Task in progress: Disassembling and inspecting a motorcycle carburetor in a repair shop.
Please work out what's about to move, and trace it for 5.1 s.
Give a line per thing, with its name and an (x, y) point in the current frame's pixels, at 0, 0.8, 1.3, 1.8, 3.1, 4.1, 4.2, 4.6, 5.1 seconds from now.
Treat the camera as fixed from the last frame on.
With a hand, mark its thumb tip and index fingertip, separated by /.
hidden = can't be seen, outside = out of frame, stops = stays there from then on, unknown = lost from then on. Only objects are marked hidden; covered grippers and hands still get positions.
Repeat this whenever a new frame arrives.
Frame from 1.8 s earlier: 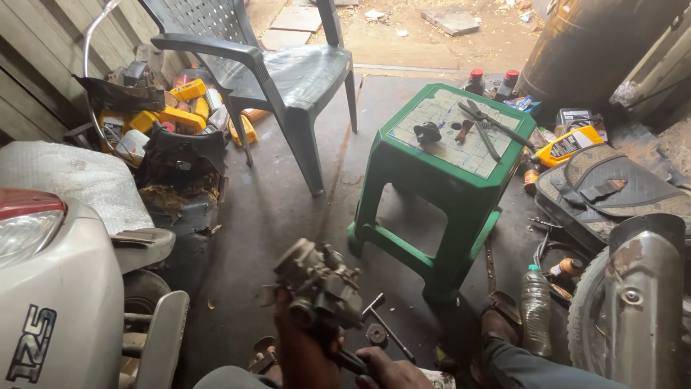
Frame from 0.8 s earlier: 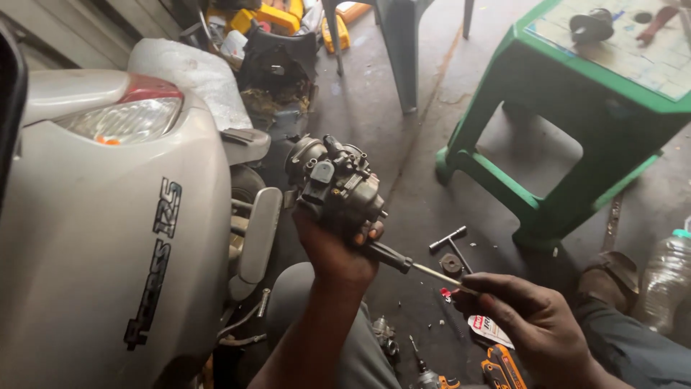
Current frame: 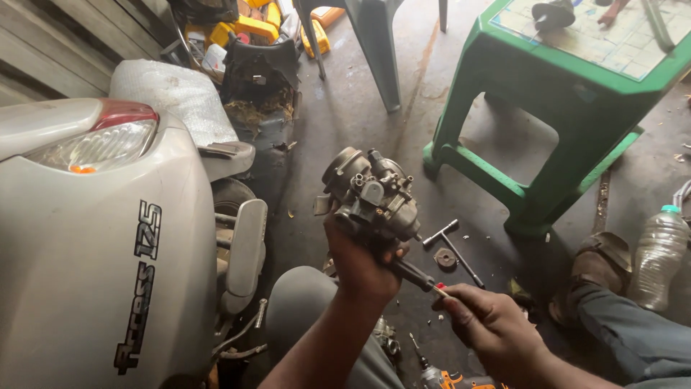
grey metal carburetor: (371, 199) (376, 211) (416, 228) (405, 241) (395, 249) (396, 248) (397, 247) (403, 252) (395, 260)
black screwdriver handle: (410, 273) (416, 281) (438, 297) (519, 277) (515, 284) (503, 298) (500, 295) (505, 298) (493, 306)
metal screwdriver shaft: (443, 293) (445, 294) (457, 304) (471, 315) (457, 272) (466, 276) (464, 273) (471, 278) (461, 285)
left hand: (337, 199)/(375, 199) (341, 217)/(372, 212) (378, 222)/(420, 220) (369, 231)/(412, 215) (365, 250)/(394, 234) (378, 255)/(382, 223) (382, 252)/(387, 226) (388, 256)/(389, 229) (379, 257)/(389, 244)
right hand: (451, 306)/(442, 310) (456, 308)/(447, 309) (445, 313)/(438, 294) (509, 294)/(506, 275) (547, 294)/(523, 269) (522, 295)/(486, 290) (517, 294)/(481, 292) (513, 293)/(485, 295) (502, 306)/(479, 301)

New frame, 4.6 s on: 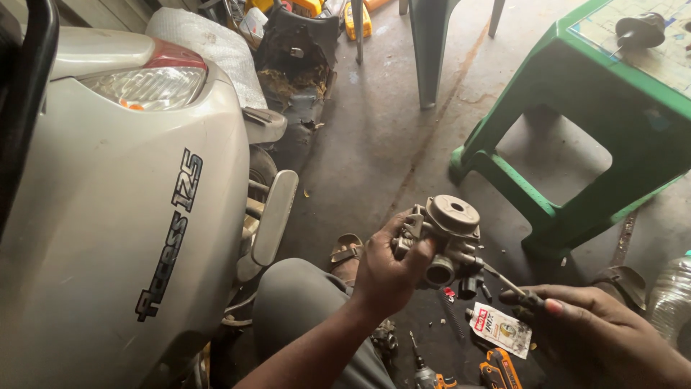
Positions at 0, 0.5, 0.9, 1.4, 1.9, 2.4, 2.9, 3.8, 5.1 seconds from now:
grey metal carburetor: (444, 241) (434, 247) (429, 251) (446, 243) (477, 258) (479, 258) (491, 252) (487, 255) (444, 228)
black screwdriver handle: (539, 307) (518, 312) (514, 313) (550, 291) (543, 302) (557, 297) (580, 288) (578, 281) (505, 312)
metal screwdriver shaft: (504, 280) (487, 286) (482, 287) (543, 263) (538, 268) (559, 266) (586, 254) (585, 246) hidden
left hand: (429, 241)/(430, 215) (419, 241)/(426, 231) (414, 245)/(422, 241) (424, 232)/(436, 226) (462, 249)/(464, 234) (468, 248)/(468, 238) (446, 241)/(467, 229) (452, 242)/(466, 232) (426, 236)/(422, 203)
right hand: (551, 303)/(515, 300) (530, 315)/(503, 305) (523, 326)/(498, 302) (516, 312)/(518, 267) (500, 315)/(514, 280) (514, 306)/(513, 277) (539, 297)/(536, 270) (539, 289)/(531, 267) (536, 310)/(528, 296)

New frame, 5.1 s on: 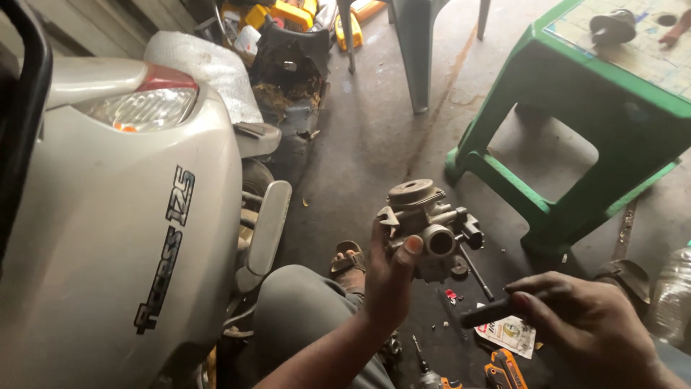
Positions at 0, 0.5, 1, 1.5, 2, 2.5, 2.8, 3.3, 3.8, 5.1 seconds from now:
grey metal carburetor: (429, 229) (434, 234) (439, 240) (366, 214) (349, 207) (340, 205) (342, 209) (376, 215) (396, 212) (429, 286)
black screwdriver handle: (499, 310) (436, 305) (439, 310) (398, 287) (393, 279) (390, 277) (393, 277) (417, 294) (435, 293) (496, 338)
metal screwdriver shaft: hidden hidden hidden (452, 332) (460, 305) (449, 308) (450, 312) (458, 317) (464, 314) hidden
left hand: (409, 238)/(408, 207) (396, 239)/(417, 218) (398, 244)/(437, 236) (319, 221)/(374, 218) (300, 215)/(359, 204) (290, 213)/(338, 197) (294, 215)/(349, 204) (326, 217)/(387, 213) (351, 218)/(401, 217) (389, 287)/(403, 266)
right hand: (528, 306)/(520, 293) (463, 344)/(457, 301) (450, 346)/(444, 312) (459, 353)/(458, 348) (502, 324)/(489, 311) (491, 332)/(472, 310) (476, 338)/(458, 337) (467, 335)/(458, 311) (466, 321)/(455, 307) (517, 355)/(507, 341)

